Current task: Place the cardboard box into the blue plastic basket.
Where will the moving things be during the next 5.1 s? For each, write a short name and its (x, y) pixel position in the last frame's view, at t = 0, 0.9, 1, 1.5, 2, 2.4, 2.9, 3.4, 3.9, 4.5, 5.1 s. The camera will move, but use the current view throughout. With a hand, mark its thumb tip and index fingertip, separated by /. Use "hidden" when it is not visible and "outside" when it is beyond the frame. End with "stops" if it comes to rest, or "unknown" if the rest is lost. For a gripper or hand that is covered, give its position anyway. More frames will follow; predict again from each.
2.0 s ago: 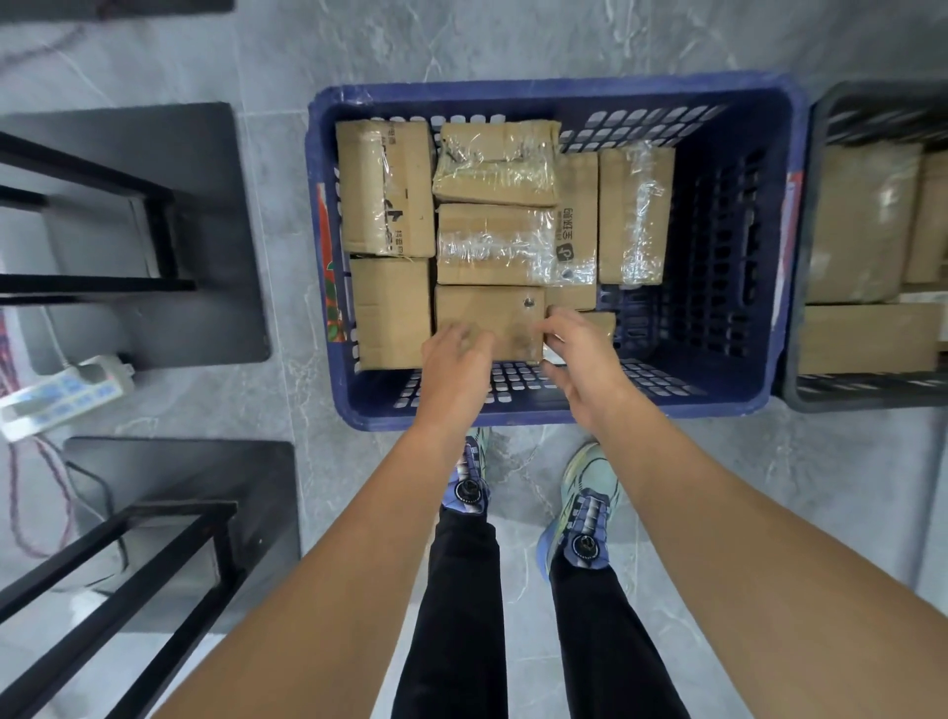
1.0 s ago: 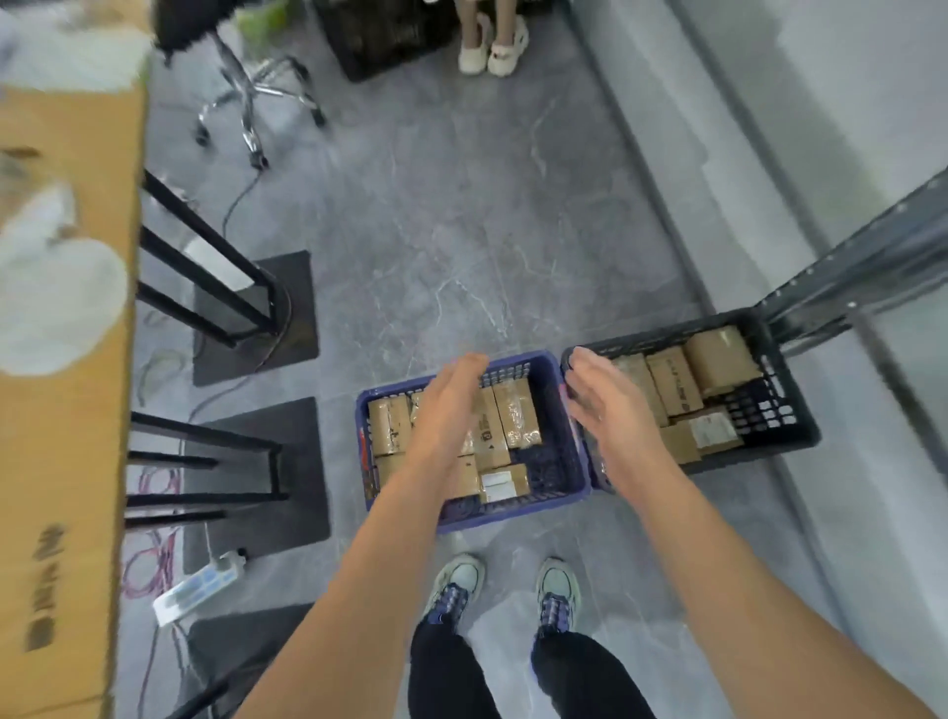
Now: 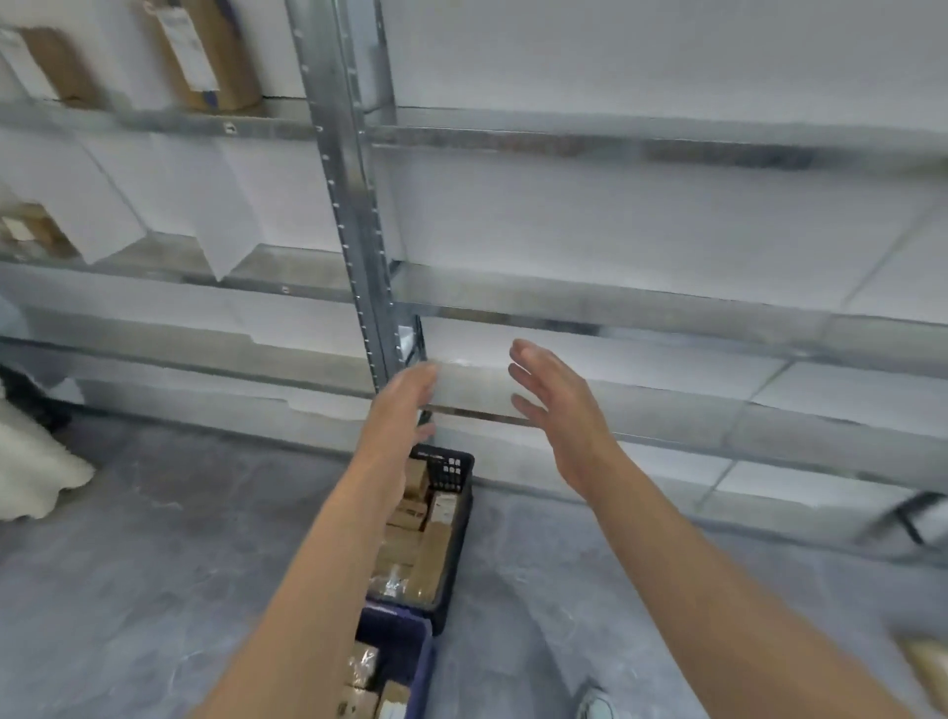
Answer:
left hand: (435, 364)/(438, 363) outside outside outside outside outside outside outside outside outside outside
right hand: (522, 350)/(513, 341) outside outside outside outside outside outside outside outside outside unknown

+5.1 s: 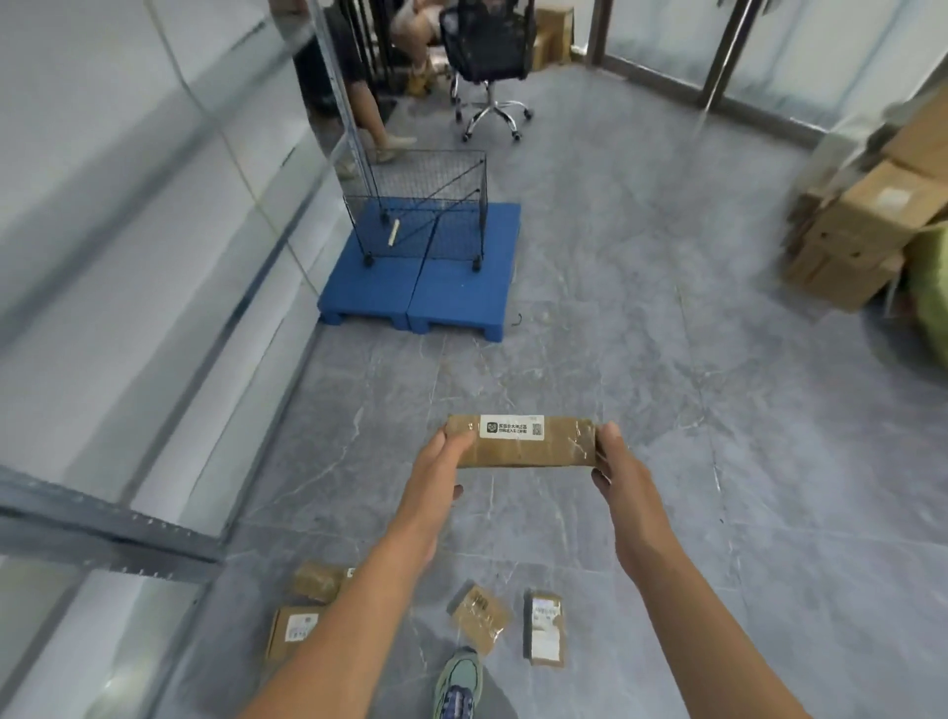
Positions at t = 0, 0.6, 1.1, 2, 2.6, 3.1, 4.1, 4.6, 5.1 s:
long cardboard box with white labels: (521, 440) (385, 437) outside hidden hidden hidden hidden hidden hidden
left hand: (469, 432)/(484, 426) (262, 516)/(303, 470) unknown
right hand: (608, 424)/(575, 433) (521, 362)/(464, 385) outside unknown

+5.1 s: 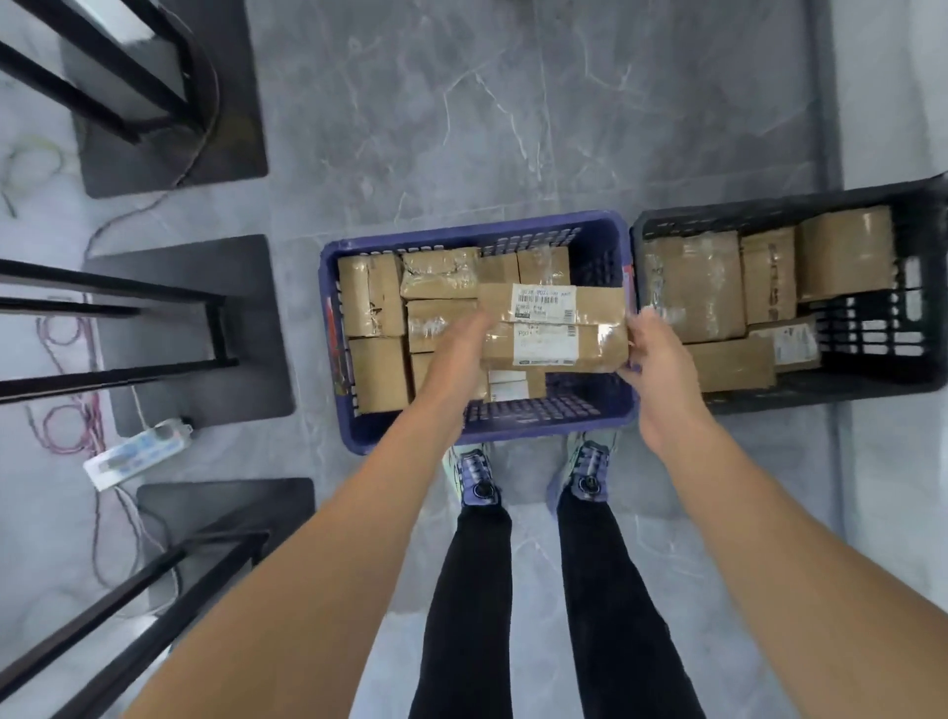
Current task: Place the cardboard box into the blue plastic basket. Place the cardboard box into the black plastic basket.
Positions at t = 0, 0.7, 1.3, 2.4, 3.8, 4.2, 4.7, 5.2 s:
long cardboard box with white labels: (552, 326) (538, 267) (528, 269) outside hidden hidden hidden hidden
left hand: (490, 319)/(500, 321) (541, 272)/(524, 275) (551, 284)/(530, 275) unknown
right hand: (640, 313)/(616, 319) (587, 260)/(578, 259) (570, 256)/(556, 261) unknown

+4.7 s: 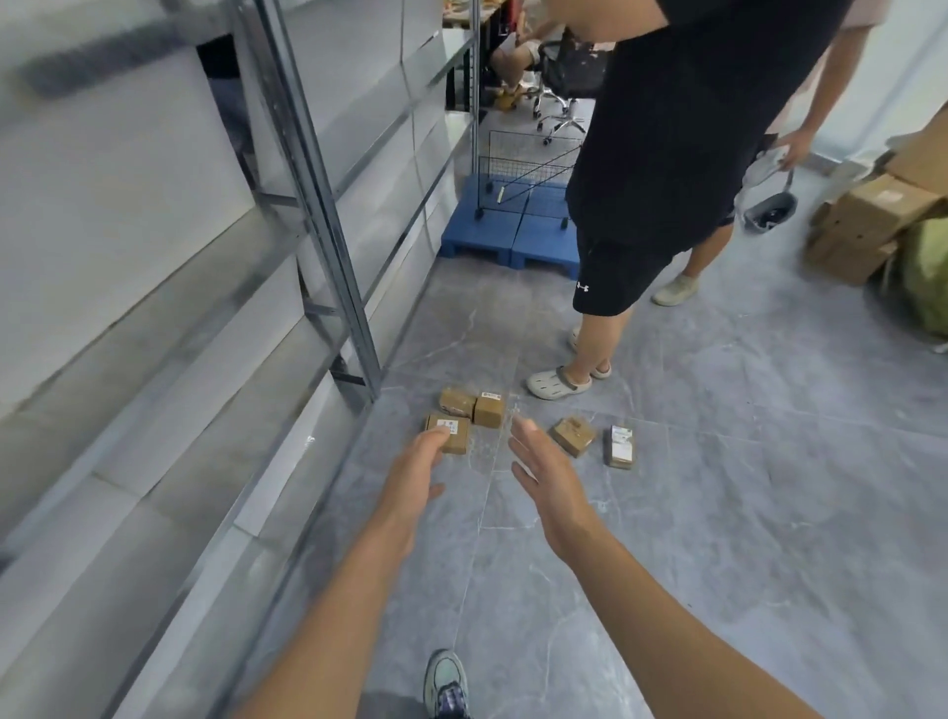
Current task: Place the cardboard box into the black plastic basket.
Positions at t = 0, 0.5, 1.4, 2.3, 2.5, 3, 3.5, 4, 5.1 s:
flat cardboard box with Chinese notice label: (447, 433) (447, 433) (447, 433) (447, 429) (447, 429) (434, 395) (410, 297) (329, 288) outside
left hand: (443, 426)/(454, 426) (411, 374)/(417, 375) (438, 370)/(443, 374) (434, 419)/(426, 427) (435, 417)/(431, 424) (417, 385)/(422, 390) (383, 296)/(391, 295) (297, 293)/(307, 293) outside
right hand: (520, 421)/(511, 416) (490, 363)/(489, 369) (484, 363)/(483, 370) (461, 418)/(466, 430) (462, 416)/(464, 431) (455, 381)/(455, 396) (441, 273)/(437, 293) (361, 247)/(350, 277) outside

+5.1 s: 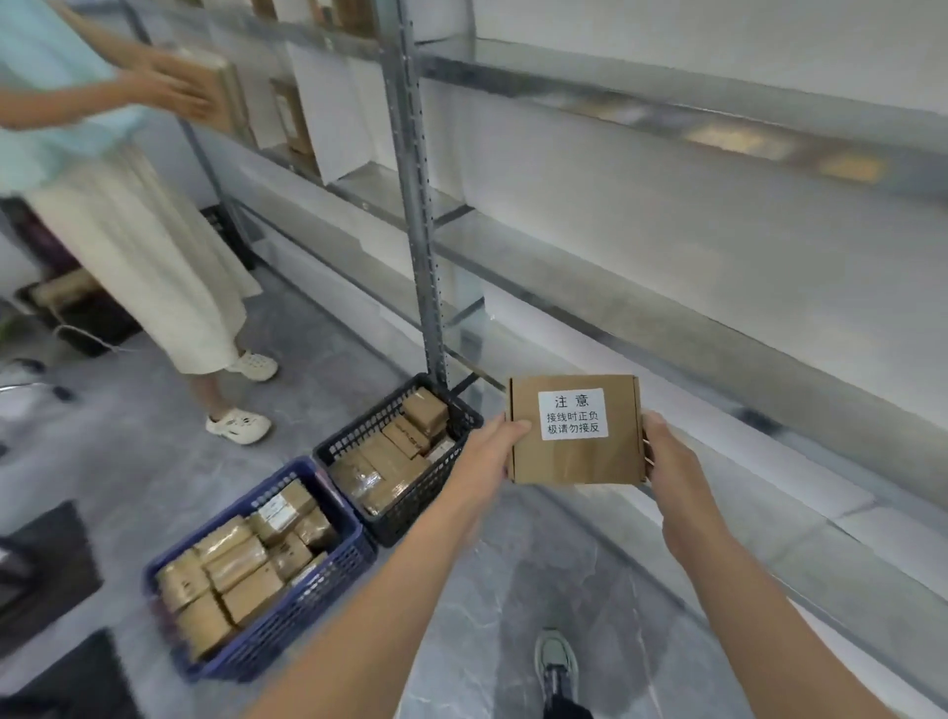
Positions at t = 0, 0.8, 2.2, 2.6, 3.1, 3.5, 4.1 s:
flat cardboard box with Chinese notice label: (575, 428) (418, 382) (366, 450) stops
left hand: (521, 433)/(541, 425) (387, 377)/(378, 389) (349, 444)/(344, 454) (353, 450)/(344, 463) (352, 448)/(340, 462) (334, 413)/(331, 425) (325, 287)/(321, 297)
right hand: (649, 414)/(606, 427) (449, 347)/(432, 364) (376, 425)/(376, 430) (367, 435)/(368, 440) (362, 430)/(364, 437) (360, 397)/(361, 403) (359, 271)/(359, 277)

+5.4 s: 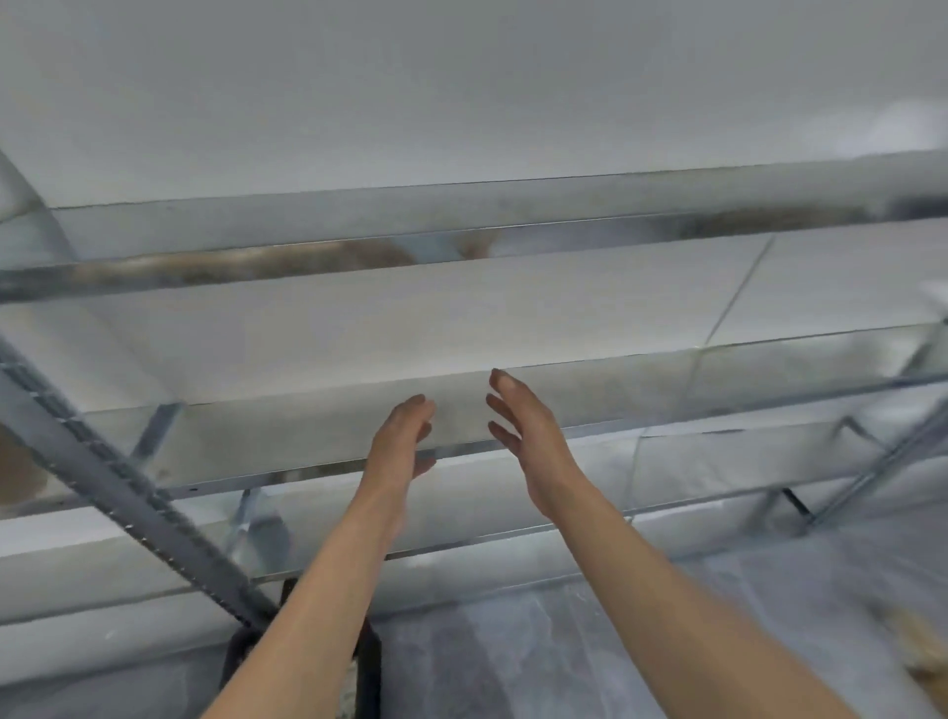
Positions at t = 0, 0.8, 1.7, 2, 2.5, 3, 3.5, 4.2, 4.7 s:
small tape-wrapped cardboard box: hidden (920, 647) (920, 647) (920, 647) (920, 647) (920, 647) (920, 647) (923, 647) outside
left hand: (431, 400)/(431, 396) (939, 484)/(932, 484) outside outside outside outside outside/(937, 611) (931, 622)/(916, 626) outside
right hand: (499, 381)/(491, 371) outside outside outside outside outside outside outside outside

